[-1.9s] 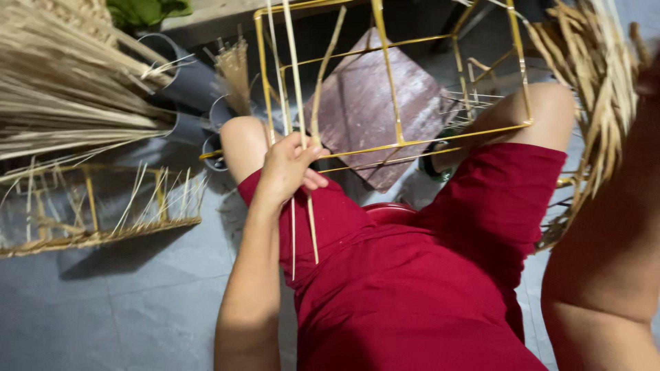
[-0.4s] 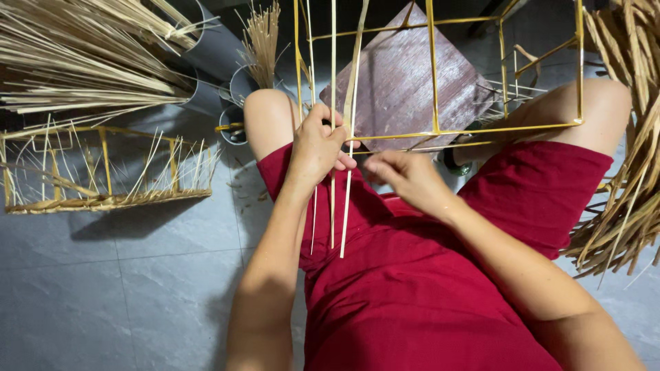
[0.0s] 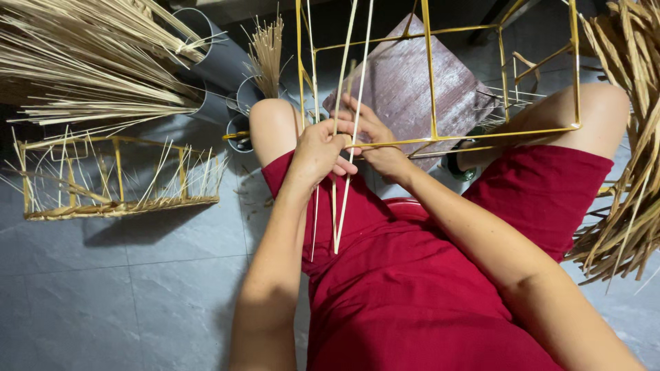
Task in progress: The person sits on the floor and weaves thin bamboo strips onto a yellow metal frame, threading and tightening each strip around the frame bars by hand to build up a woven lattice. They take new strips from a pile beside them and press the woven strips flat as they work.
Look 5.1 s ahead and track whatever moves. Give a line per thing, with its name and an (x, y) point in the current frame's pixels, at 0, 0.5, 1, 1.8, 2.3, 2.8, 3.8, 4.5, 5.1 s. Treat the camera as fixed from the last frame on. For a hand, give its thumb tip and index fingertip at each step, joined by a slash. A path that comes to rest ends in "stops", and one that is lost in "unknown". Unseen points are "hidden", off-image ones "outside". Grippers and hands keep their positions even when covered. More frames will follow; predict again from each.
yellow metal frame: (430, 67) (421, 75) (423, 73) (423, 69) (421, 62) (415, 75) (406, 65) stops
flat tan binding strip: (348, 93) (362, 157) (367, 143) (369, 156) (379, 138) (365, 113) (341, 96) (345, 93) (347, 93)
thin bamboo strip: (315, 77) (315, 85) (312, 83) (311, 80) (316, 73) (311, 73) (301, 50) (306, 50) (309, 50)
thin bamboo strip: (341, 72) (338, 84) (334, 88) (334, 90) (330, 73) (326, 73) (318, 57) (321, 60) (323, 62)
thin bamboo strip: (363, 72) (345, 84) (338, 93) (342, 89) (344, 72) (336, 73) (321, 71) (326, 74) (328, 76)
left hand: (344, 137)/(354, 129) (347, 140)/(350, 147) (352, 149)/(348, 148) (352, 142)/(347, 147) (337, 140)/(336, 119) (351, 144)/(352, 145) (341, 142)/(342, 147) stops
right hand: (346, 148)/(340, 116) (372, 151)/(367, 158) (388, 143)/(364, 151) (376, 154)/(373, 157) (395, 135)/(381, 144) (373, 112)/(356, 116) outside outside outside

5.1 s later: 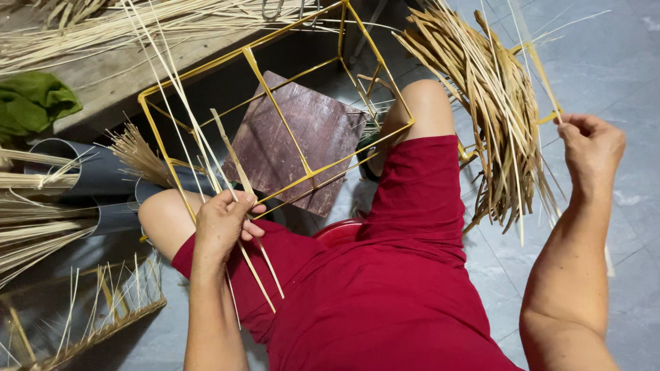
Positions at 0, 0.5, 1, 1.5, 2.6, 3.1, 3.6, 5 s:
yellow metal frame: (278, 111) (282, 110) (290, 108) (291, 111) (291, 115) (290, 111) stops
flat tan binding strip: (232, 153) (236, 150) (246, 139) (237, 143) (247, 152) (262, 180) (287, 199) (291, 182)
thin bamboo strip: (177, 129) (182, 131) (198, 142) (200, 147) (201, 152) (199, 145) stops
thin bamboo strip: (197, 134) (199, 132) (212, 138) (211, 144) (213, 149) (211, 141) (211, 142) (202, 149)
thin bamboo strip: (207, 144) (209, 138) (225, 135) (227, 139) (228, 144) (228, 136) (224, 133) (220, 139)
thin bamboo strip: (547, 91) (519, 76) (473, 53) (256, 134) (246, 138) (245, 131) (233, 147) (238, 133)
left hand: (249, 195)/(253, 199) (253, 194)/(257, 197) (261, 183)/(265, 184) (260, 185)/(258, 189) (258, 189)/(250, 183) (259, 188)/(267, 182) (263, 192)/(265, 188) (256, 189)/(255, 180)
right hand: (564, 128)/(565, 119) (609, 127)/(604, 119) (464, 29)/(458, 30) (254, 122)/(257, 121) (278, 172)/(278, 172) (268, 196)/(255, 178) (299, 198)/(302, 212) (303, 180)/(296, 191)

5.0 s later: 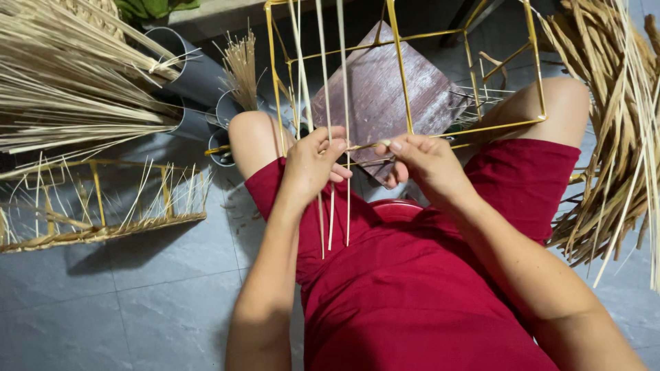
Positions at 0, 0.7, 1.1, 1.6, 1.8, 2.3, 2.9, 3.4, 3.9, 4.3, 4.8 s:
flat tan binding strip: (379, 144) (365, 119) (355, 109) (353, 105) (351, 106) (351, 107) (351, 107) (352, 105) (361, 101) stops
thin bamboo strip: (299, 77) (296, 75) (291, 66) (290, 53) (290, 51) (291, 56) (291, 55) (290, 60) (296, 73) (298, 84) (299, 87)
thin bamboo strip: (304, 82) (315, 82) (312, 73) (312, 70) (312, 69) (311, 72) (312, 71) (311, 75) (316, 76) (317, 85) (318, 87)
thin bamboo strip: (325, 77) (335, 72) (323, 65) (319, 67) (321, 67) (322, 64) (323, 65) (323, 67) (328, 77) (327, 85) (331, 87)
thin bamboo strip: (344, 77) (322, 82) (326, 85) (325, 85) (325, 86) (323, 86) (323, 87) (326, 84) (337, 84) (344, 85) (346, 87)
thin bamboo strip: hidden hidden hidden hidden outside outside outside outside (553, 103) (399, 82) (367, 88)
left hand: (343, 140)/(342, 131) (351, 146)/(349, 135) (351, 145)/(350, 148) (350, 145)/(349, 148) (349, 145)/(348, 147) (348, 146)/(346, 147) (348, 145)/(347, 148) (349, 144)/(349, 147) (356, 138)/(356, 140) stops
right hand: (395, 146)/(381, 155) (378, 117)/(358, 122) (471, 114)/(452, 107) (639, 164)/(650, 164) (639, 158)/(651, 157) (654, 151)/(659, 154) outside outside unknown

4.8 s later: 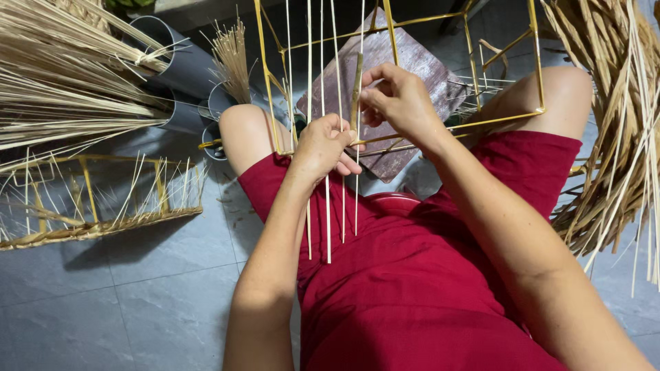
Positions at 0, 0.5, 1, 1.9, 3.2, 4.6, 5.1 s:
flat tan binding strip: (356, 95) (355, 95) (352, 99) (372, 150) (376, 137) (375, 148) (359, 114)
thin bamboo strip: (290, 77) (289, 78) (289, 74) (292, 71) (289, 64) (287, 64) (282, 45)
thin bamboo strip: (309, 77) (309, 78) (309, 75) (311, 72) (309, 76) (309, 77) (305, 59)
thin bamboo strip: (323, 77) (321, 78) (321, 75) (324, 72) (315, 76) (316, 77) (309, 69)
thin bamboo strip: (338, 77) (337, 78) (336, 75) (342, 76) (341, 66) (344, 68) (325, 66)
thin bamboo strip: (360, 77) (351, 78) (354, 75) (345, 84) (351, 66) (356, 69) (341, 59)
left hand: (352, 132)/(351, 134) (351, 132)/(349, 128) (348, 134)/(348, 123) (353, 129)/(357, 134) (351, 131)/(352, 113) (353, 127)/(350, 113) (362, 135)/(361, 138)
right hand: (366, 90)/(367, 85) (363, 170)/(359, 182) (363, 177)/(361, 189) (381, 152)/(376, 165) (391, 137)/(380, 145) (384, 156)/(378, 168) (454, 114)/(443, 110)

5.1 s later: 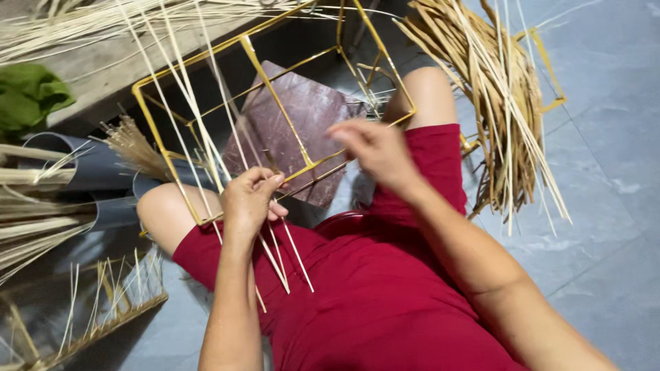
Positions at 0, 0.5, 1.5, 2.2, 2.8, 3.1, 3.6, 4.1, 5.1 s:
yellow metal frame: (277, 101) (276, 103) (280, 101) (284, 108) (287, 109) (286, 112) (286, 109) (286, 106) (282, 105)
flat tan binding strip: (270, 160) (270, 160) (272, 154) (271, 154) (272, 154) (271, 155) (272, 160) (292, 180) (287, 160)
thin bamboo strip: (173, 124) (174, 124) (177, 123) (189, 143) (193, 148) (194, 151) (190, 144) stops
thin bamboo strip: (201, 129) (201, 130) (204, 125) (214, 146) (216, 151) (216, 154) (214, 148) stops
thin bamboo strip: (207, 136) (209, 137) (213, 135) (223, 149) (226, 153) (226, 156) (223, 151) stops
thin bamboo strip: (222, 129) (226, 125) (227, 118) (235, 136) (238, 136) (237, 139) (234, 133) stops
thin bamboo strip: (235, 118) (240, 120) (247, 111) (252, 127) (254, 129) (253, 132) (250, 127) stops
thin bamboo strip: hidden (506, 78) (524, 51) (293, 116) (271, 124) (265, 129) (264, 123) (270, 120) (256, 127)
left hand: (279, 177)/(280, 180) (278, 176)/(279, 179) (279, 172)/(279, 172) (283, 168)/(279, 173) (280, 169)/(281, 170) (280, 170)/(272, 165) (279, 172)/(270, 161) (281, 172)/(290, 167) (287, 171)/(277, 169)
right hand: (345, 137)/(336, 135) (488, 116)/(498, 114) (552, 91)/(547, 89) (294, 71)/(292, 75) (306, 165)/(308, 171) (303, 206)/(306, 218) (308, 208)/(307, 218) (282, 181)/(275, 178) (312, 159)/(302, 172)

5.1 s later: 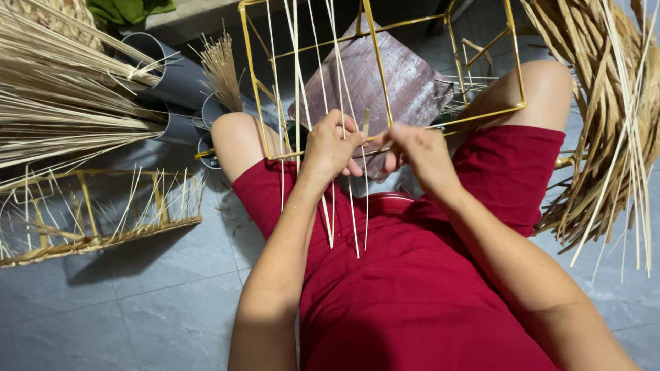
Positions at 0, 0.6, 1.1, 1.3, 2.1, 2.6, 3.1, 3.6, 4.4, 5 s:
yellow metal frame: (379, 64) (378, 66) (377, 60) (373, 58) (369, 63) (372, 69) (374, 74) (374, 76) stops
flat tan binding strip: (366, 124) (372, 147) (371, 138) (365, 133) (369, 141) (373, 142) (371, 138) (375, 138) stops
thin bamboo strip: (276, 80) (275, 77) (275, 71) (267, 46) (267, 48) (273, 60) (276, 69) (275, 64) stops
thin bamboo strip: (297, 88) (297, 86) (298, 81) (293, 61) (291, 58) (295, 66) (295, 70) stops
thin bamboo strip: (304, 93) (305, 94) (306, 88) (301, 70) (299, 70) (303, 75) stops
thin bamboo strip: (323, 80) (320, 80) (336, 76) (328, 62) (309, 55) (332, 59) (335, 63) (336, 71) stops
thin bamboo strip: (339, 77) (350, 76) (343, 77) (339, 66) (326, 61) (336, 72) (340, 69) (341, 79) stops
thin bamboo strip: (345, 80) (346, 73) (357, 77) (351, 68) (333, 74) (314, 88) (312, 94) stops
left hand: (362, 134)/(352, 130) (359, 132)/(359, 137) (350, 136)/(347, 110) (355, 134)/(355, 112) (359, 139)/(358, 138) (363, 143)/(364, 144) (368, 146)/(367, 149) (367, 149)/(367, 153) stops
right hand: (394, 130)/(377, 140) (378, 150)/(375, 156) (377, 127)/(372, 141) (372, 127)/(366, 139) (400, 103)/(386, 107) outside outside outside outside outside

